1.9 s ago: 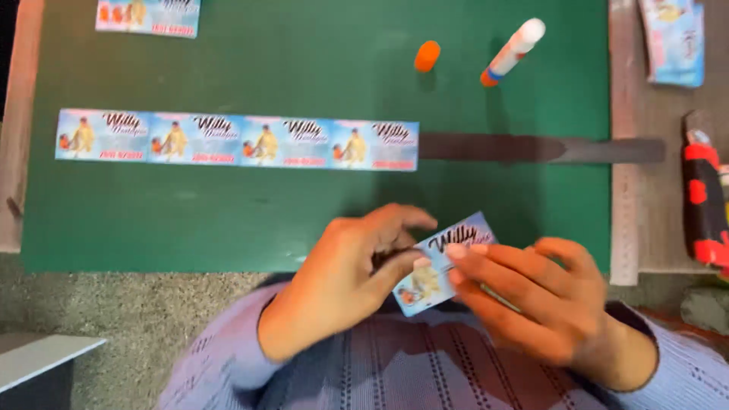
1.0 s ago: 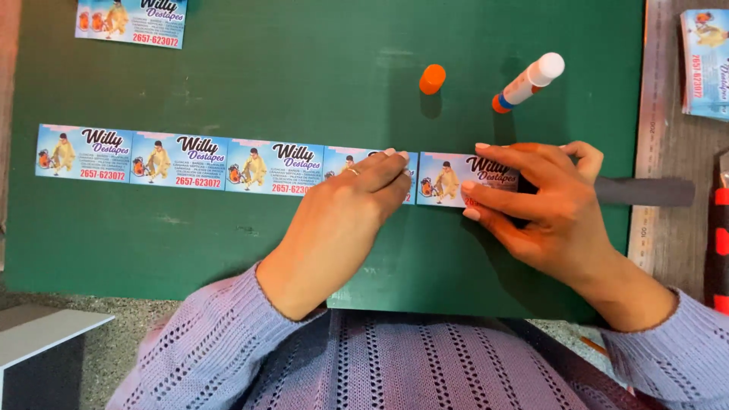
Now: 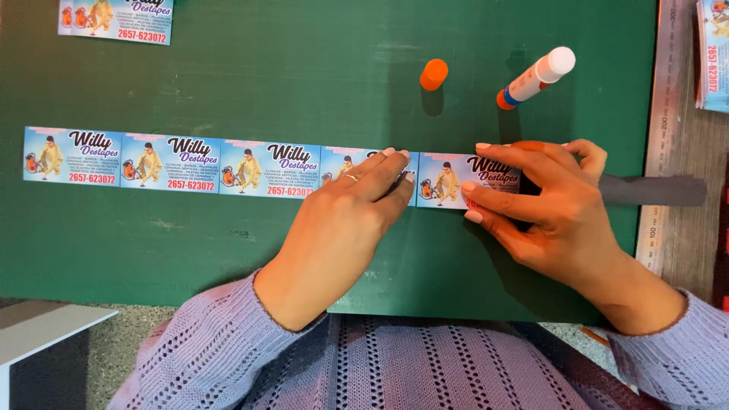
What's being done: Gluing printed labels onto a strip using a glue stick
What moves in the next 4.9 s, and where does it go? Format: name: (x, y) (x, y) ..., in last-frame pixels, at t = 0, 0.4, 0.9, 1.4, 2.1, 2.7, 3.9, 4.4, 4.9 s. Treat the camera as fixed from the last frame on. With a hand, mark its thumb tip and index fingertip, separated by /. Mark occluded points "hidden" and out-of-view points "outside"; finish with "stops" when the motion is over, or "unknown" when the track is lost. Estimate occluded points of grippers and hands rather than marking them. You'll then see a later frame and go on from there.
printed Willy label: (466, 181) (466, 181) (466, 182) (465, 182) (465, 184) (468, 184) (416, 181) stops
white and orange glue stick: (534, 79) (534, 79) (534, 79) (534, 79) (534, 79) (534, 79) (534, 79) (543, 71) (607, 169)
dark strip with row of labels: (337, 174) (337, 174) (337, 174) (337, 174) (337, 174) (337, 174) (313, 174) (284, 172) (284, 172)
left hand: (381, 205)/(406, 181) (389, 207)/(410, 185) (393, 207)/(420, 185) (393, 209)/(419, 185) (394, 210)/(419, 185) (393, 218)/(419, 183) (362, 267)/(358, 177) (402, 294)/(400, 194) (459, 273)/(460, 179)
right hand: (468, 207)/(464, 196) (467, 207)/(463, 198) (467, 207)/(462, 199) (467, 206)/(462, 199) (472, 207)/(465, 200) (431, 292)/(460, 172) (605, 304)/(644, 250) (514, 87)/(521, 76) (568, 152)/(606, 142)

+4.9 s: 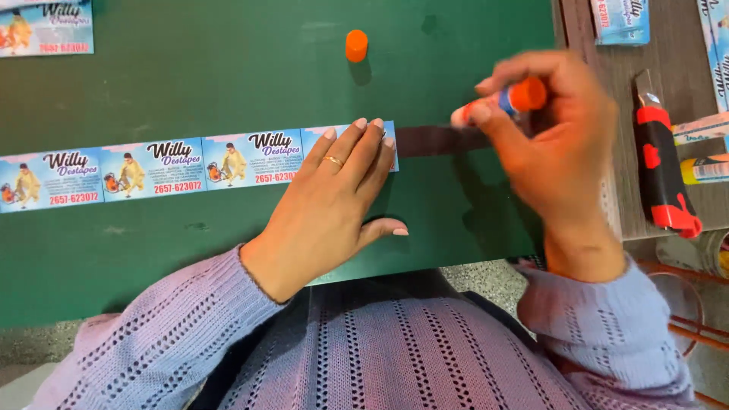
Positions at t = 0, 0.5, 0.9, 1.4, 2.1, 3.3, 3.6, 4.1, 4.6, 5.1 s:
white and orange glue stick: (501, 104) (474, 119) (442, 113) (433, 143) (459, 152) (592, 107) (531, 118) (540, 136) (565, 120) (709, 91)
right hand: (473, 98)/(498, 81) (474, 118)/(473, 104) (437, 117)/(439, 105) (426, 145)/(428, 132) (461, 152)/(455, 138) (595, 92)/(609, 81) (525, 112)/(533, 99) (542, 136)/(538, 120) (563, 114)/(565, 100) (709, 104)/(725, 88)

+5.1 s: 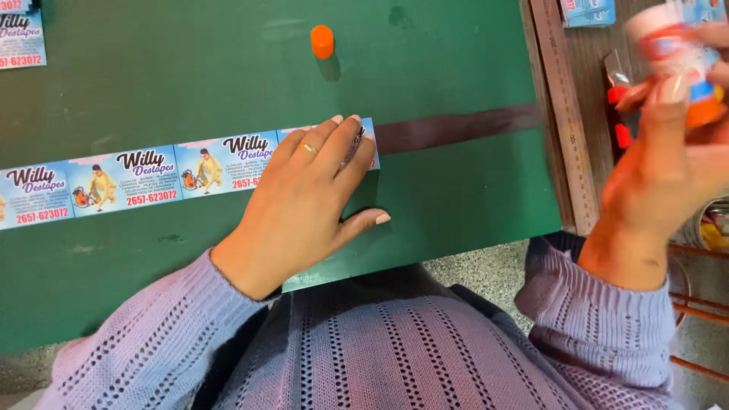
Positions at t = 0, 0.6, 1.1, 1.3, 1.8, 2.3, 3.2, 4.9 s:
white and orange glue stick: (674, 63) (506, 129) (531, 124) (495, 130) (548, 107) (582, 93) (557, 129) (609, 44)
orange glue stick cap: (322, 41) (322, 41) (322, 41) (322, 41) (322, 41) (322, 41) (322, 41) (634, 10)
left hand: (386, 219)/(368, 146) (360, 174)/(361, 146) (358, 177)/(360, 144) (358, 177)/(361, 143) (362, 176)/(364, 144) (362, 178)/(365, 144) (363, 164)/(363, 138) unknown
right hand: (676, 76)/(690, 59) (519, 123)/(518, 103) (531, 120)/(546, 100) (503, 130)/(512, 110) (557, 107)/(560, 84) (589, 90)/(594, 70) (554, 123)/(556, 106) (597, 42)/(616, 36)

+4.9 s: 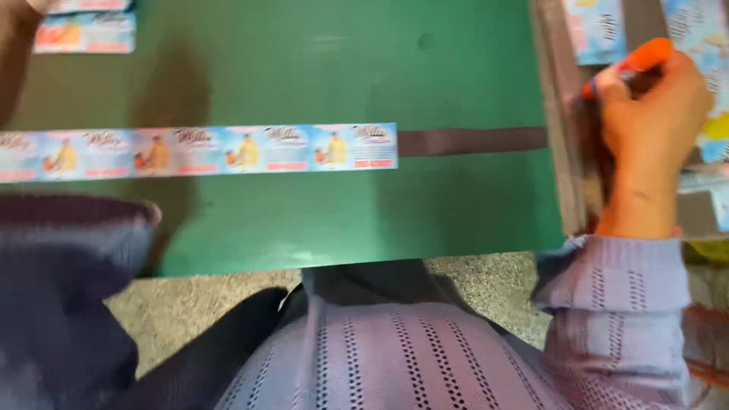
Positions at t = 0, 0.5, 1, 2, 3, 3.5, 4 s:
right hand: (613, 78)/(631, 74) (609, 74)/(626, 76) (632, 220)/(632, 207) (449, 164)/(435, 155) (445, 166)/(434, 156) (445, 164)/(432, 160) (417, 206)/(419, 132)

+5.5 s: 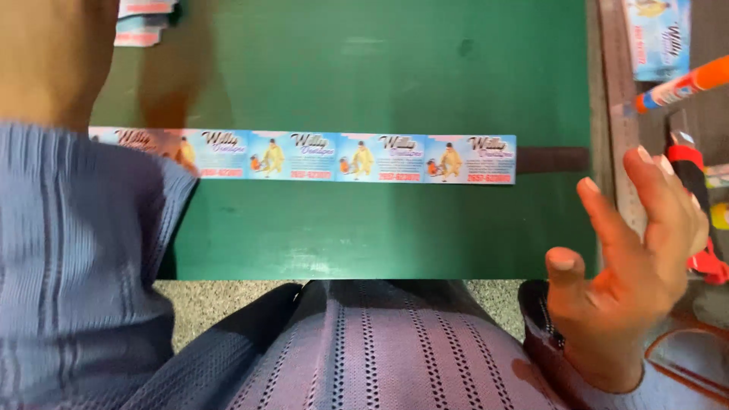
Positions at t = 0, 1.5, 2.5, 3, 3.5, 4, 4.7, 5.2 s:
printed Willy label: hidden (549, 203) (550, 201) (550, 200) (559, 201) (556, 210) (553, 229) outside
left hand: (198, 10)/(259, 14) (489, 184)/(499, 177) (494, 188)/(501, 176) (493, 185)/(497, 177) (480, 178)/(495, 170) (485, 168)/(490, 170) (492, 173)/(487, 172) (482, 182)/(486, 177)
right hand: (566, 256)/(586, 185) (563, 235)/(553, 217) (567, 224)/(600, 195) (569, 222)/(599, 196) (571, 221)/(595, 188) (572, 242)/(578, 213) (566, 261)/(570, 235) unknown

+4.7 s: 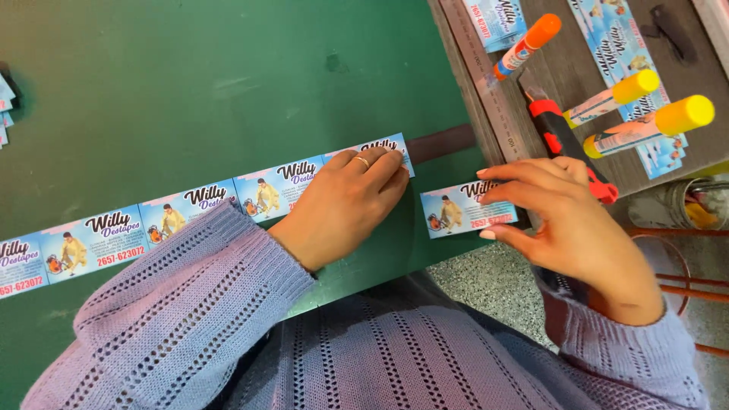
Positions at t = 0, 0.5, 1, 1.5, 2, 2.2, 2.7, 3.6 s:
printed Willy label: (468, 207) (622, 155) outside (187, 121) (91, 112) stops
red and black utility knife: (560, 139) (560, 139) (560, 139) (560, 139) (560, 139) (560, 139) (557, 149) (438, 210)
left hand: (398, 176)/(394, 177) (394, 186)/(396, 180) (386, 192)/(405, 177) (365, 176)/(368, 158) (409, 187)/(409, 184) (394, 195)/(395, 191) (393, 178)/(400, 172) (385, 194)/(401, 174)

